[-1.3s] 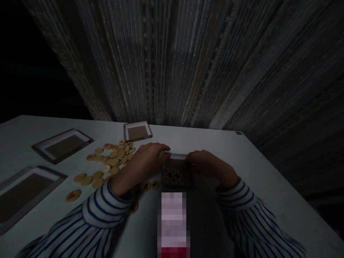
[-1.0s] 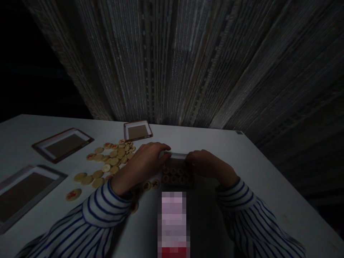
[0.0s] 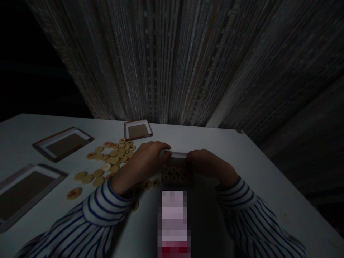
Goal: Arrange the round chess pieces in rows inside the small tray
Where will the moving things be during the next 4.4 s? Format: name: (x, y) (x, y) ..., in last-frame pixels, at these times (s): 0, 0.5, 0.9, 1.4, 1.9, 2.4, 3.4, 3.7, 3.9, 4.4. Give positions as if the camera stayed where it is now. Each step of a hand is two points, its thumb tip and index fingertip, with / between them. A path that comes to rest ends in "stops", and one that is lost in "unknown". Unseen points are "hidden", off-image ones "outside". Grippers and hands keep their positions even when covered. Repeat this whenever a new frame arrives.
left hand: (170, 153)/(170, 149) (170, 153)/(170, 149) (170, 152)/(169, 149) (158, 141)/(159, 143) (152, 134)/(155, 136) (156, 138)/(158, 138) (104, 161)/(109, 160) (108, 164)/(115, 159) (109, 164)/(114, 160) (116, 168)/(120, 163)
right hand: (191, 163)/(188, 165) (191, 163)/(188, 165) (191, 163)/(188, 164) (193, 147)/(190, 148) (191, 146)/(188, 147) (195, 159)/(186, 153) (195, 171)/(191, 163) (191, 174)/(188, 166) (189, 176)/(185, 168) (185, 175)/(181, 167)

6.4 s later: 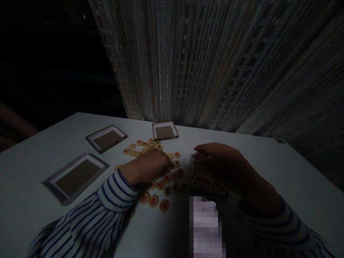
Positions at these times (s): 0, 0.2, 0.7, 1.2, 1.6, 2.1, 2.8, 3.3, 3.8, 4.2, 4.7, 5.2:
round wooden chess piece with black character: hidden hidden hidden hidden hidden (179, 160) (188, 159) (191, 158) stops
right hand: (199, 155)/(195, 152) (199, 155)/(195, 153) (199, 155)/(195, 153) (200, 154)/(196, 152) (201, 154)/(195, 153) (200, 157)/(194, 154) (195, 165)/(188, 161) (195, 165)/(190, 159) (194, 164)/(191, 157) (191, 163)/(192, 157) (192, 163)/(194, 160) (191, 164)/(196, 161)

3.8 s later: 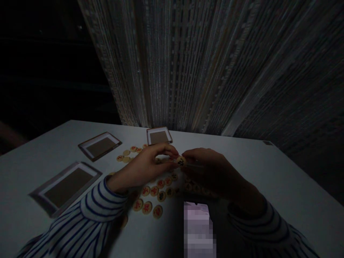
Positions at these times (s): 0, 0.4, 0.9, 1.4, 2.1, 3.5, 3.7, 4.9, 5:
round wooden chess piece with black character: (181, 161) (181, 160) (181, 159) (181, 161) (182, 162) (205, 167) hidden hidden hidden
left hand: (178, 163)/(178, 157) (179, 165)/(179, 158) (176, 161)/(180, 157) (178, 161)/(184, 157) (179, 159)/(177, 159) (180, 170)/(184, 165) (180, 171)/(183, 164) (179, 175)/(183, 167) (179, 175)/(183, 167)
right hand: (185, 168)/(182, 161) (181, 167)/(183, 162) (183, 167)/(185, 164) (181, 168)/(186, 165) (181, 169)/(181, 162) (207, 170)/(202, 169) (207, 170)/(203, 170) (206, 171)/(204, 174) (207, 171)/(204, 174)

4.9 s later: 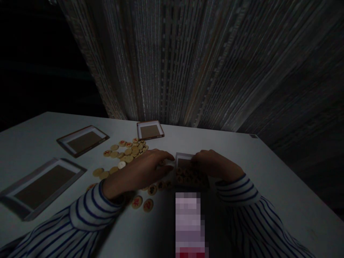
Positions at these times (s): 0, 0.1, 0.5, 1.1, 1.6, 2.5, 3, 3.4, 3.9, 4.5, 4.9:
left hand: (170, 168)/(173, 160) (170, 168)/(174, 160) (170, 169)/(174, 161) (170, 169)/(174, 161) (168, 161)/(171, 158) (149, 136)/(150, 139) (116, 140)/(120, 141) (93, 144)/(101, 145) (87, 142)/(98, 142) (107, 147)/(113, 145) (113, 151)/(119, 151)
right hand: (197, 163)/(195, 166) (198, 163)/(195, 166) (198, 163)/(194, 166) (198, 163)/(194, 166) (200, 151)/(196, 150) (202, 143)/(194, 140) (198, 143)/(192, 138) (190, 145)/(187, 141) (185, 149)/(181, 145) (181, 149)/(178, 144) (164, 144)/(160, 140)

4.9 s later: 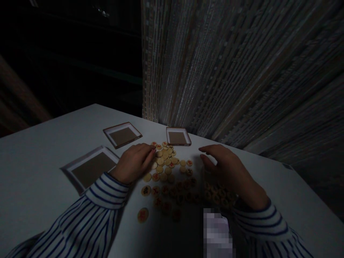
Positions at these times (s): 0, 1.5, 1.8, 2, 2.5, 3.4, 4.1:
right hand: (203, 156)/(198, 151) (184, 158)/(177, 150) (186, 156)/(180, 151) (187, 155)/(183, 150) (189, 156)/(183, 149) (191, 159)/(184, 151) (181, 156)/(180, 154)

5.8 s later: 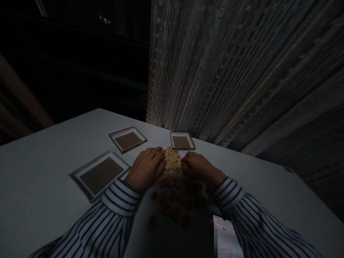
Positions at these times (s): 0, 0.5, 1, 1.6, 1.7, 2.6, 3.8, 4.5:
round wooden chess piece with black character: (183, 165) (186, 163) (190, 163) (205, 166) (209, 166) (234, 172) (237, 173) (236, 174)
left hand: (164, 161)/(166, 154) (165, 162)/(166, 155) (165, 162)/(166, 156) (167, 163)/(168, 157) (168, 164)/(168, 158) (185, 165)/(180, 158) (240, 173)/(232, 166) (238, 178)/(229, 175)
right hand: (183, 169)/(181, 165) (185, 165)/(184, 162) (191, 167)/(188, 161) (206, 171)/(202, 163) (209, 172)/(204, 164) (237, 178)/(228, 166) (239, 178)/(231, 168) (243, 181)/(234, 175)

